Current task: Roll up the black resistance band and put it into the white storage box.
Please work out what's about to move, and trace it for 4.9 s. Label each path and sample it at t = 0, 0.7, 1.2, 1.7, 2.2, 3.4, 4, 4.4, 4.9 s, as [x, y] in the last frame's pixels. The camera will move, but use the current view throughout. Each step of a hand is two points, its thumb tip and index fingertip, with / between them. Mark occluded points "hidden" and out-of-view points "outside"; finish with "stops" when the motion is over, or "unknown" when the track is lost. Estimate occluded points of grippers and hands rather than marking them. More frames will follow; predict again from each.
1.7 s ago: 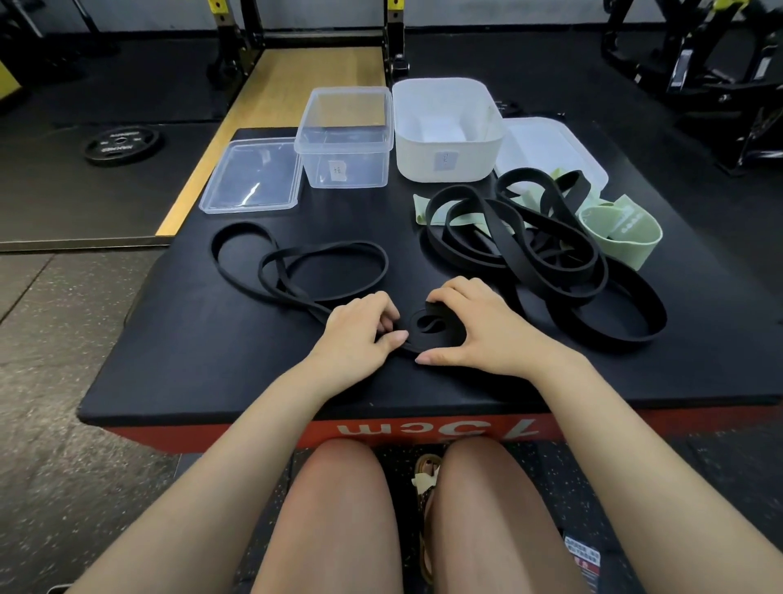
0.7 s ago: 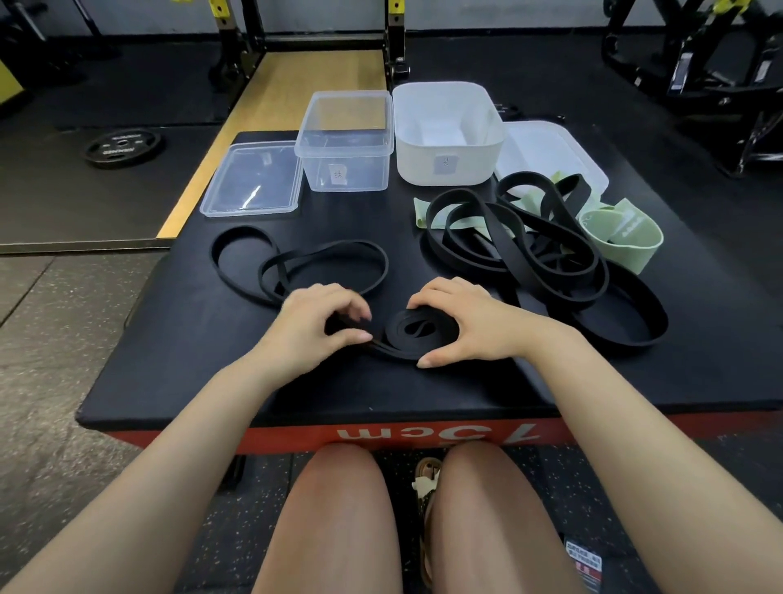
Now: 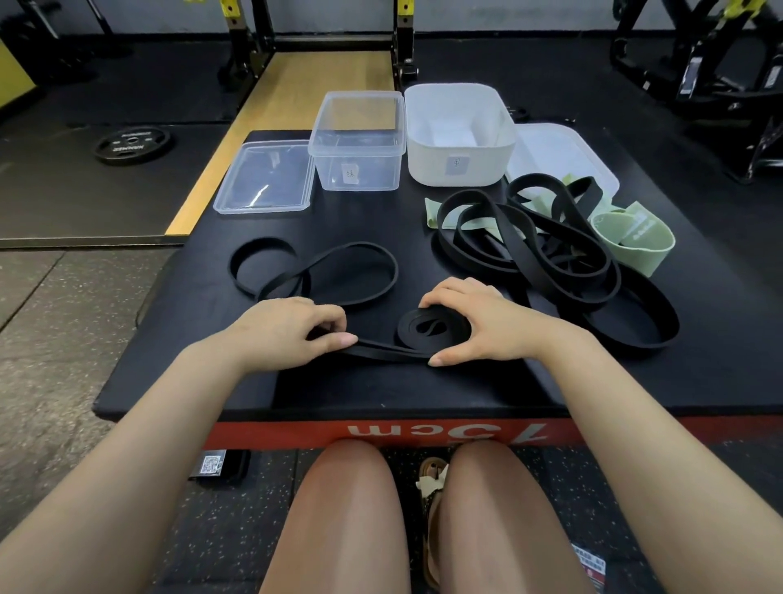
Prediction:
left hand: [353, 337]/[339, 340] [335, 364]/[290, 348] [411, 329]/[410, 312] [417, 328]/[401, 320] [419, 353]/[403, 337] [413, 374]/[407, 320] [411, 353]/[412, 313] [414, 350]/[409, 315] [421, 367]/[415, 307]
right hand: [427, 361]/[416, 307] [426, 360]/[417, 306] [425, 360]/[415, 305] [421, 366]/[428, 288] [424, 371]/[417, 300] [427, 368]/[406, 299] [416, 372]/[411, 293] [426, 364]/[408, 295] [446, 369]/[407, 292]

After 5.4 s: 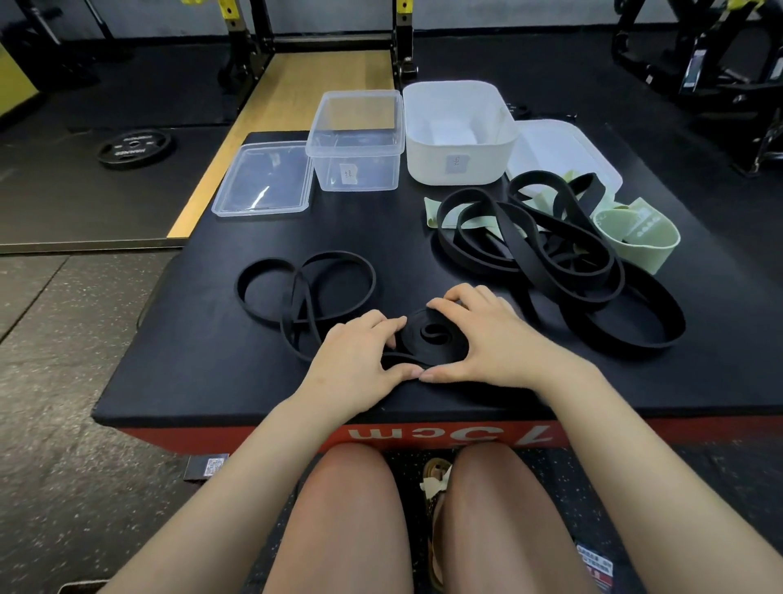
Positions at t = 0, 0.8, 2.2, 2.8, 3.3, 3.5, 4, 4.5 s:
left hand: [428, 360]/[415, 301] [344, 354]/[329, 342] [377, 347]/[390, 337] [369, 377]/[356, 378] [397, 365]/[411, 347] [395, 363]/[406, 360] [393, 362]/[405, 358] [425, 369]/[416, 312]
right hand: [416, 375]/[421, 296] [431, 369]/[420, 302] stops

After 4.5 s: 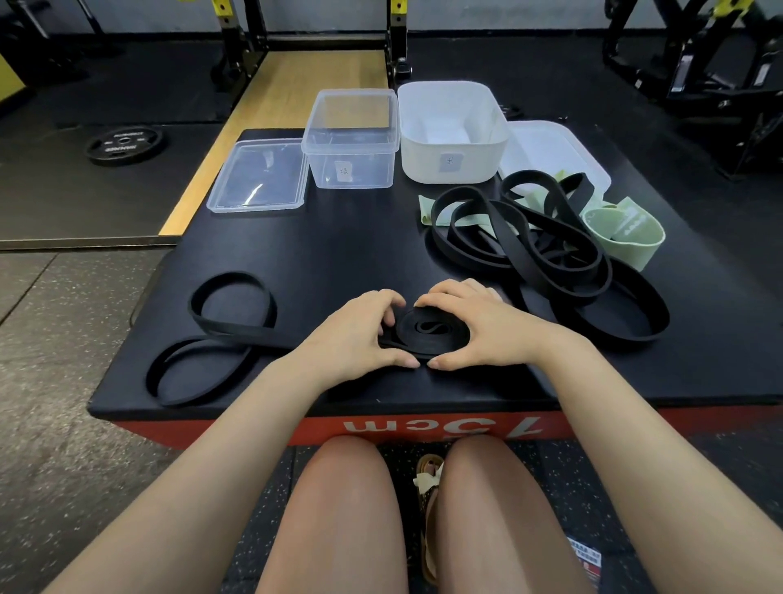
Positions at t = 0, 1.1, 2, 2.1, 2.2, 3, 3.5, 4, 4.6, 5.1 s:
black resistance band: [422, 332] [417, 317] [422, 324] [419, 324] [423, 312] [408, 320] [414, 324] [415, 324] [407, 318] [408, 320]
left hand: [420, 362]/[411, 307] [438, 344]/[392, 330] [439, 354]/[405, 310] [442, 352]/[401, 316] [447, 351]/[398, 324] [427, 360]/[397, 307] [429, 359]/[400, 301] [430, 362]/[398, 299] [402, 359]/[396, 307] [396, 349]/[390, 316]
right hand: [425, 361]/[411, 302] [397, 323]/[427, 285] [425, 345]/[446, 284] [425, 319]/[442, 285] [407, 319]/[441, 290] [406, 324]/[412, 286] [408, 338]/[434, 281] [405, 335]/[435, 284] [387, 331]/[415, 285] [390, 332]/[404, 287]

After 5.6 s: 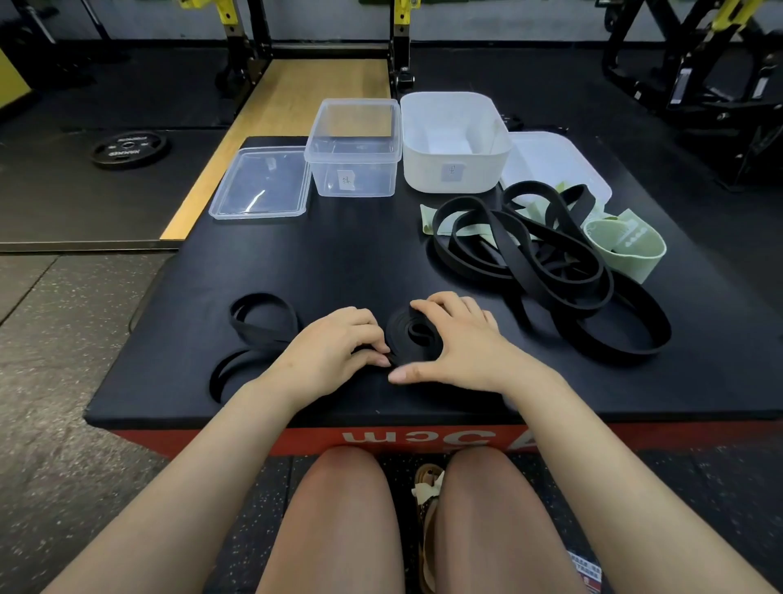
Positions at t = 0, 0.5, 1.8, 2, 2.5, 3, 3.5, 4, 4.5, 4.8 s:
left hand: [389, 356]/[384, 351] [392, 363]/[398, 315] [407, 371]/[401, 311] [417, 370]/[399, 308] [408, 363]/[397, 305] [394, 367]/[404, 318] [350, 336]/[393, 339] [371, 316]/[390, 311] [383, 343]/[364, 337] [372, 333]/[373, 313]
right hand: [387, 371]/[407, 295] [400, 384]/[399, 302] [403, 359]/[414, 296] [393, 354]/[418, 295] [403, 372]/[434, 296] [402, 373]/[414, 297] [408, 376]/[406, 301] [417, 380]/[395, 306] [415, 381]/[397, 303] [413, 385]/[401, 299]

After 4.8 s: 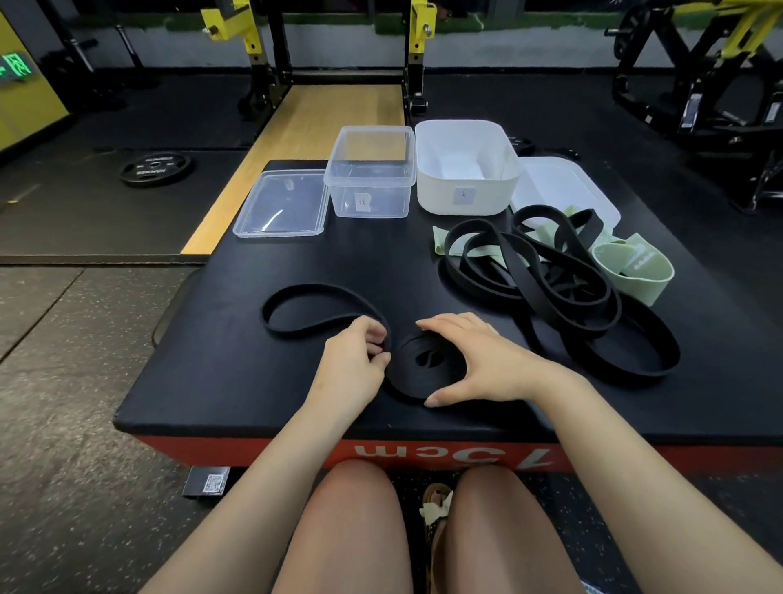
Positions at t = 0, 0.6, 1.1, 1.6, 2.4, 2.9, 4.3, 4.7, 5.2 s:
left hand: [384, 349]/[386, 330] [427, 405]/[419, 324] [429, 399]/[415, 323] [436, 394]/[422, 315] [430, 408]/[423, 304] [435, 396]/[422, 304] [435, 379]/[400, 310] [423, 405]/[408, 314] [429, 406]/[412, 315]
right hand: [423, 400]/[413, 317] [407, 413]/[412, 320] [428, 397]/[438, 327] [431, 389]/[431, 320] [407, 373]/[420, 321] [420, 363]/[442, 320] [420, 353]/[434, 317] [419, 361]/[418, 322] [430, 330]/[414, 315]

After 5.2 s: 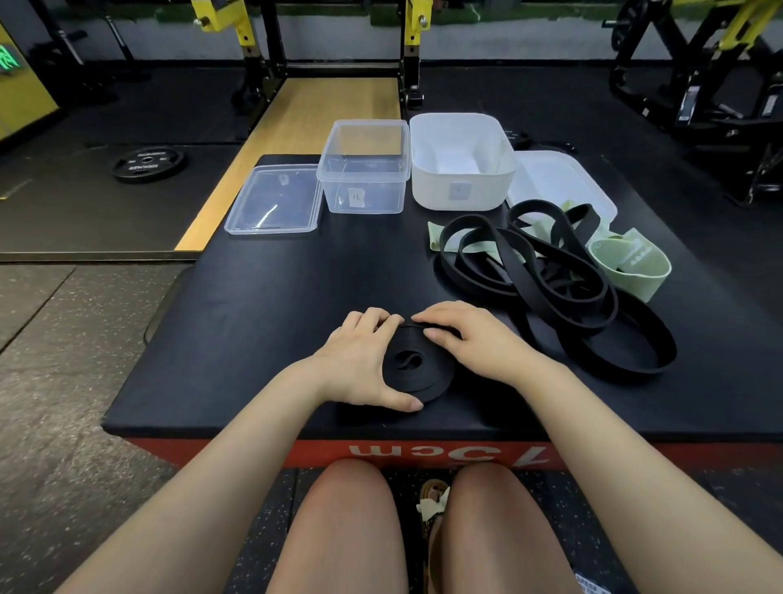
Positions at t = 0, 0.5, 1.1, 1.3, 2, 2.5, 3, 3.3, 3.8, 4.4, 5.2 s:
black resistance band: [417, 361] [418, 362] [414, 361] [413, 355] [419, 349] [418, 343] [407, 348] [397, 348] [393, 347] [433, 228] [462, 153]
left hand: [424, 405]/[406, 313] [424, 405]/[406, 312] [423, 403]/[391, 310] [414, 397]/[373, 318] [410, 363]/[392, 318] [455, 377]/[398, 308] [406, 394]/[404, 305] [391, 388]/[384, 306] [376, 389]/[379, 305] [417, 261]/[425, 196] [452, 173]/[460, 135]
right hand: [425, 328]/[409, 313] [429, 410]/[422, 309] [425, 403]/[421, 316] [418, 398]/[434, 315] [480, 354]/[460, 352] [467, 370]/[445, 368] [429, 379]/[410, 301] [416, 382]/[409, 302] [400, 387]/[403, 298] [441, 267]/[445, 196] [470, 176]/[472, 147]

